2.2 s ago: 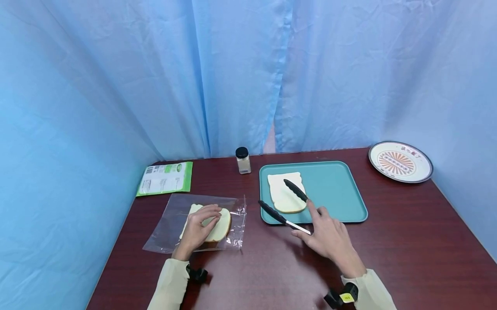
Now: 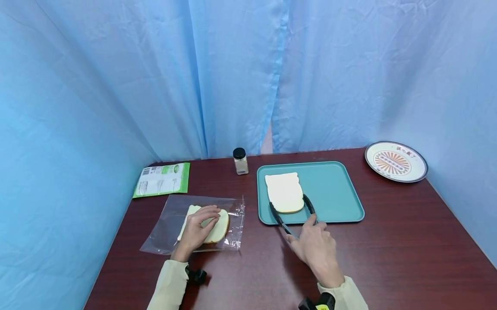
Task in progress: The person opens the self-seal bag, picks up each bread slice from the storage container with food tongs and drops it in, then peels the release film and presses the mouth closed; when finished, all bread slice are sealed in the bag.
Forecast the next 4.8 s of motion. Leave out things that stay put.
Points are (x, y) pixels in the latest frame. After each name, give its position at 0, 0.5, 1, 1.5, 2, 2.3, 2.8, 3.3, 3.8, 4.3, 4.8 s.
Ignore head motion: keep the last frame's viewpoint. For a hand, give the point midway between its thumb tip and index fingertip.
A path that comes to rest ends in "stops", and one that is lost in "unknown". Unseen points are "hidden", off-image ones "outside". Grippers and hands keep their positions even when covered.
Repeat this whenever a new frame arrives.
black-tipped metal food tongs: (301, 228) (298, 228) (299, 227) (300, 227) (301, 227) (303, 227) (304, 226) (308, 227) (309, 227) (312, 228) (314, 229)
right hand: (306, 223) (304, 224) (304, 225) (305, 225) (307, 225) (308, 225) (309, 225) (312, 225) (312, 226) (316, 228) (318, 229)

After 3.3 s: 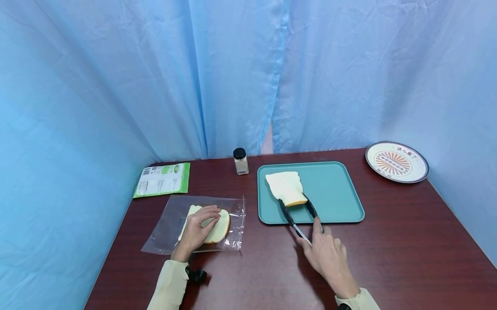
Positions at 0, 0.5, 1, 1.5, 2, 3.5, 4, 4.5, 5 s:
black-tipped metal food tongs: (308, 227) (309, 228) (312, 229) (314, 230) (317, 234) (313, 247) (309, 247) (304, 249) (298, 246)
white bread slice: (286, 188) (284, 187) (284, 188) (283, 191) (282, 196) (265, 219) (258, 224) (253, 228) (246, 229)
right hand: (312, 226) (312, 226) (316, 228) (318, 230) (321, 235) (316, 247) (311, 248) (307, 248) (300, 247)

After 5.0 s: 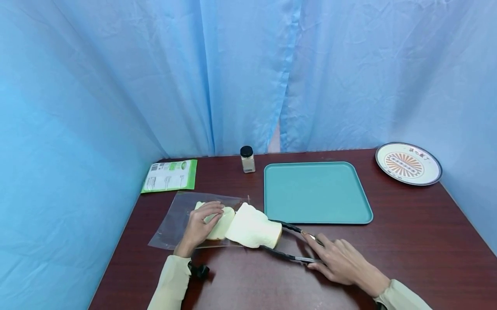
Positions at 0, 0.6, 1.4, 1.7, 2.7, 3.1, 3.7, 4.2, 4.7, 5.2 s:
black-tipped metal food tongs: (304, 246) (296, 244) (287, 241) (285, 241) (287, 236) (283, 236) (276, 234) (270, 232) (264, 230) (261, 227)
white bread slice: (252, 227) (245, 227) (236, 227) (234, 228) (238, 222) (234, 223) (228, 224) (224, 224) (219, 222) (217, 219)
right hand: (307, 247) (299, 245) (290, 242) (288, 241) (291, 236) (287, 236) (279, 234) (274, 233) (267, 229) (264, 226)

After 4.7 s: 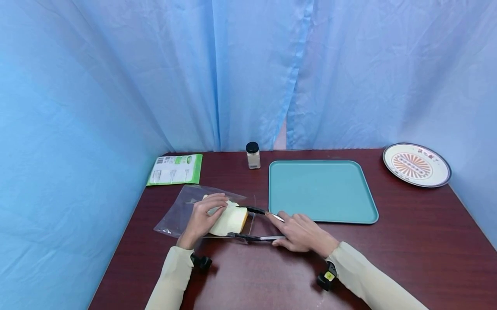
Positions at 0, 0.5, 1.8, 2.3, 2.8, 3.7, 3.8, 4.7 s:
black-tipped metal food tongs: (269, 226) (265, 223) (257, 221) (254, 219) (254, 221) (255, 220) (255, 220) (278, 225)
white bread slice: (224, 217) (222, 215) (213, 213) stops
right hand: (272, 226) (269, 223) (260, 220) (256, 219) (256, 219) (258, 219) (259, 219) (280, 224)

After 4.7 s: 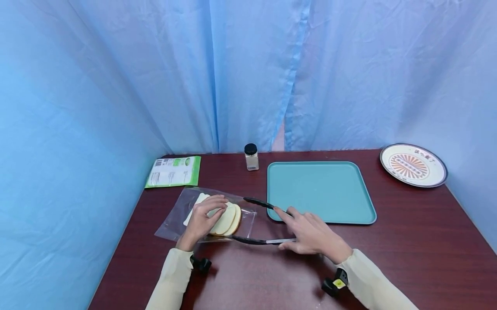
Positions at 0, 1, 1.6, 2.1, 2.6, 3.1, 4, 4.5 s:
black-tipped metal food tongs: (276, 226) (320, 213) (352, 217) (391, 223) (419, 227) stops
right hand: (279, 225) (321, 213) (352, 213) (392, 218) (422, 223) (426, 227) (420, 225) (412, 215)

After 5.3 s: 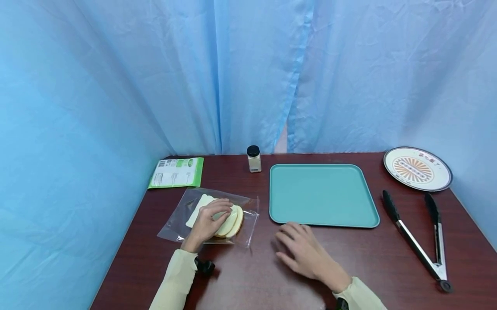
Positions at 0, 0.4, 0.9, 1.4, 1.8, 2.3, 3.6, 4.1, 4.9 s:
left hand: (236, 210) (237, 211) (237, 211) (238, 206) (245, 207) (248, 210) (254, 201) (257, 201) (259, 201)
right hand: (280, 241) (257, 247) (253, 250) (246, 254) (245, 257) (251, 254) (268, 217) (267, 194) (260, 187)

